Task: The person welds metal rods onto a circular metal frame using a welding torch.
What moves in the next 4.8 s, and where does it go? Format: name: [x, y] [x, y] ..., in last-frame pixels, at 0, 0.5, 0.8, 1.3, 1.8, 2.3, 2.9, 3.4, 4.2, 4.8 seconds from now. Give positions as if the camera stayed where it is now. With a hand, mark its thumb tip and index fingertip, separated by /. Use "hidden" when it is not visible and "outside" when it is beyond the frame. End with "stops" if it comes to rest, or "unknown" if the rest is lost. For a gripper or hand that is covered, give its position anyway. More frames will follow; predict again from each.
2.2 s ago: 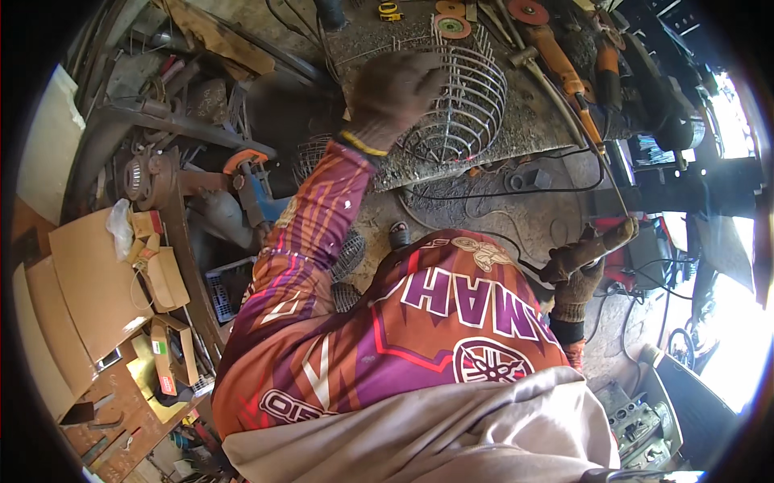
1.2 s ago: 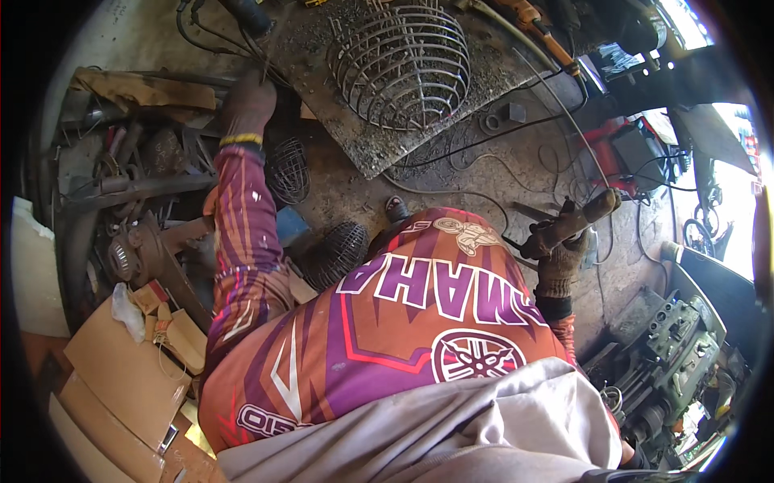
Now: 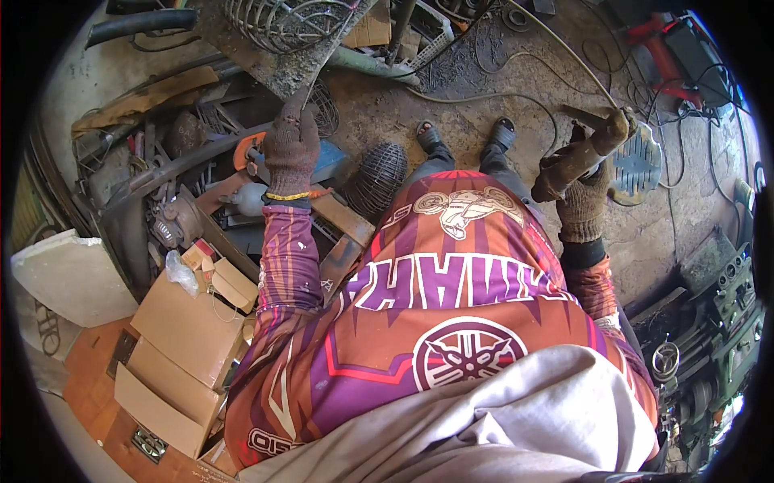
welding electrode holder with electrode: [583, 156] [569, 157] [564, 158] [545, 159] [538, 152] [539, 151] [541, 150] [540, 150] [535, 147] [534, 146]
right hand: [553, 157]/[572, 145] [541, 156]/[557, 143] [534, 160]/[552, 147] [514, 170]/[533, 148] [510, 163]/[524, 138] stops

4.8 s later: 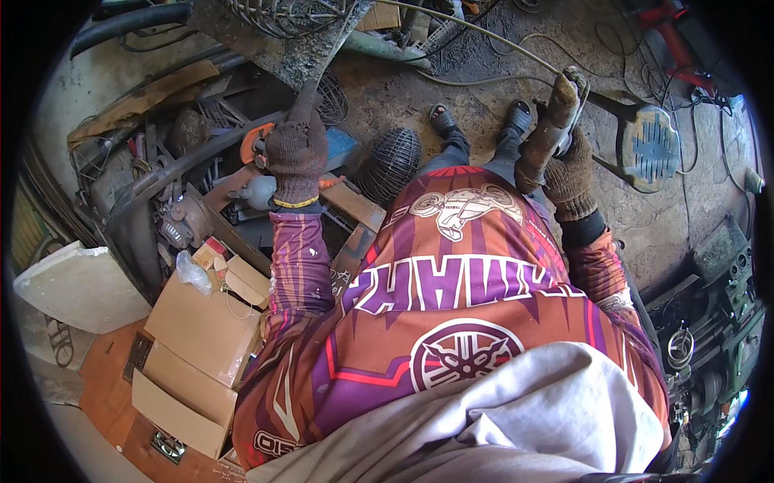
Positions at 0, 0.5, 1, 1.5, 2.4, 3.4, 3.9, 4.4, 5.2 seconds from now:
welding electrode holder with electrode: [551, 130] [551, 129] [552, 130] [553, 127] [556, 128] [559, 131] [552, 128] [550, 128] [576, 131]
thin metal rod: [334, 45] [333, 47] [334, 45] [328, 60] [335, 45] [336, 46] [336, 44] [332, 51] [326, 62]
left hand: [310, 110]/[311, 83] [312, 111]/[311, 83] [310, 110]/[312, 84] [314, 112]/[313, 87] [312, 108]/[312, 79] [315, 109]/[314, 78] [316, 107]/[313, 78] [316, 111]/[316, 89] [309, 125]/[302, 101]
right hand: [531, 146]/[539, 118] [528, 146]/[540, 115] [528, 142]/[539, 125] [531, 142]/[538, 118] [530, 140]/[543, 125] [533, 141]/[545, 123] [534, 147]/[542, 115] [529, 146]/[539, 114] [542, 133]/[557, 117]

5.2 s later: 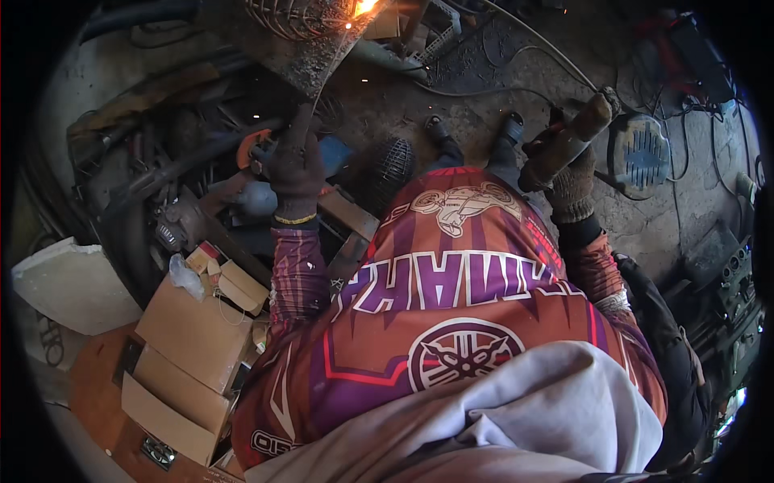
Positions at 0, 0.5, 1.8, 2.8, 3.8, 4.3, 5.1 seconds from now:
welding electrode holder with electrode: [568, 141] [594, 141] [615, 165] [598, 108] [599, 145] [594, 159] [604, 147]
domed metal wire frame: [302, 12] [302, 12] outside [205, 104] [247, 45] [249, 40] [252, 49]
thin metal rod: [328, 69] [221, 43] hidden hidden hidden hidden hidden
left hand: [308, 131]/[302, 107] [235, 83]/[227, 72] outside [152, 156]/[160, 138] [163, 108]/[192, 78] [156, 108]/[183, 86] [171, 105]/[196, 75]
right hand: [536, 143]/[550, 127] [563, 139]/[575, 126] [586, 156]/[604, 142] [562, 116]/[578, 84] [566, 146]/[583, 118] [565, 150]/[577, 135] [584, 134]/[584, 122]

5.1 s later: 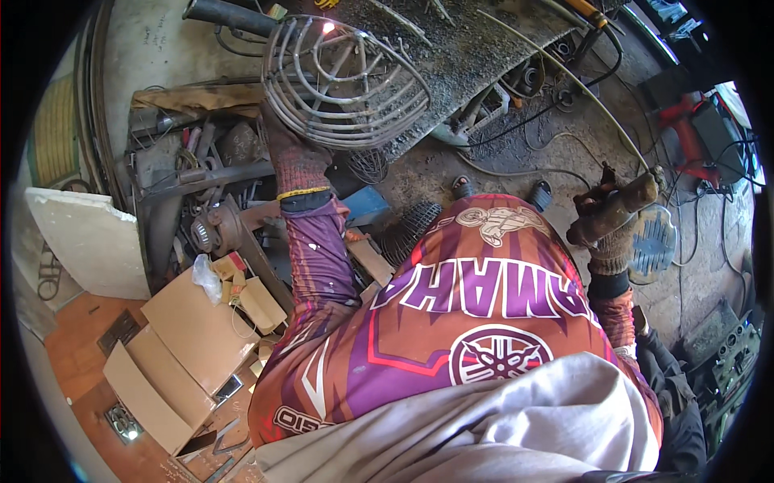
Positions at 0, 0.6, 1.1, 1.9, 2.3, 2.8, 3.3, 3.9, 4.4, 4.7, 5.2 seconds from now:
welding electrode holder with electrode: [614, 209] [615, 200] [618, 204] [633, 207] [625, 223] [608, 239] [609, 227] [603, 266] [603, 249] [606, 254] [601, 235]
domed metal wire frame: [345, 82] [356, 74] [397, 72] stops
thin metal rod: hidden hidden hidden [322, 59] [341, 38] [334, 125] [320, 98] hidden hidden hidden [406, 118]
left hand: [265, 104]/[289, 87] [287, 58]/[293, 53] outside [297, 30]/[292, 25] [336, 64]/[327, 61] [323, 166]/[325, 153] [318, 113]/[314, 106] outside outside outside [389, 147]/[386, 131]
right hand: [599, 198]/[600, 189] [589, 196]/[599, 186] [591, 200]/[602, 190] [614, 201]/[617, 188] [599, 211]/[609, 203] [584, 233]/[596, 221] [583, 227]/[596, 213] [583, 263]/[603, 244] [582, 247]/[599, 233] [584, 249]/[601, 232] [575, 238]/[589, 221]

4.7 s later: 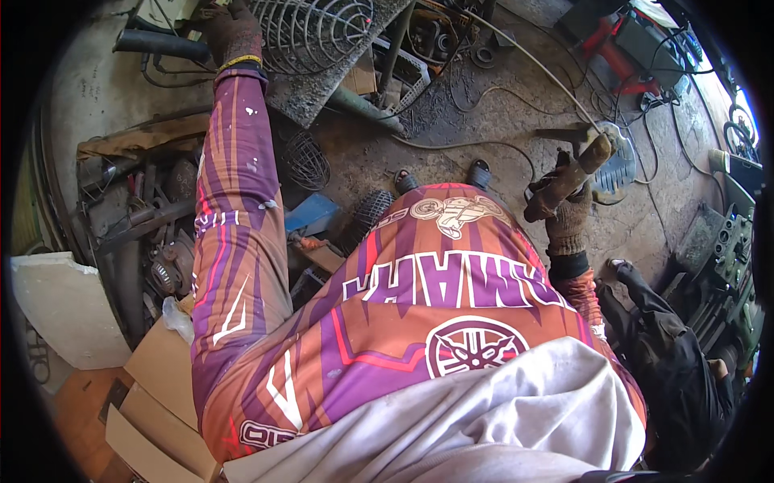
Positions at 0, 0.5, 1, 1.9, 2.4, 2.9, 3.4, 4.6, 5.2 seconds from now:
welding electrode holder with electrode: [568, 179] [556, 159] [552, 161] [543, 170] [539, 168] [531, 165] [509, 154] [506, 153] [525, 156]
thin metal rod: hidden [320, 100] [325, 93] [328, 94] [326, 94] [328, 91] [329, 91] [333, 91] [337, 88]
left hand: [230, 3]/[223, 13] [308, 133]/[304, 119] [309, 132]/[304, 115] [310, 136]/[308, 115] [308, 135]/[305, 115] [310, 134]/[308, 112] [309, 134]/[307, 112] [313, 136]/[310, 114] [306, 139]/[302, 125]
right hand: [543, 180]/[556, 158] [529, 170]/[539, 150] [524, 169]/[536, 156] [514, 179]/[529, 165] [511, 181]/[525, 164] [505, 179]/[516, 159] [489, 173]/[495, 148] [489, 172]/[496, 146] [497, 168]/[501, 154]

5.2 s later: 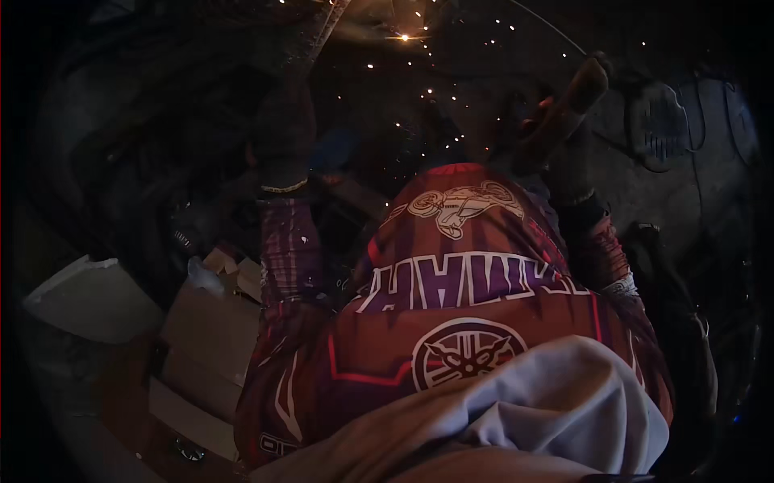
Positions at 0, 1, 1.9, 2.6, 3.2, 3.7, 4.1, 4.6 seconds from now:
welding electrode holder with electrode: [564, 114] [548, 106] [544, 105] [542, 104] [545, 107] stops
thin metal rod: [325, 31] [325, 30] [325, 30] [318, 43] [324, 29] [325, 30] [314, 51] [326, 29]
left hand: [296, 94]/[290, 79] [306, 85]/[300, 60] [308, 82]/[294, 64] [304, 89]/[300, 67] [306, 81]/[299, 65] stops

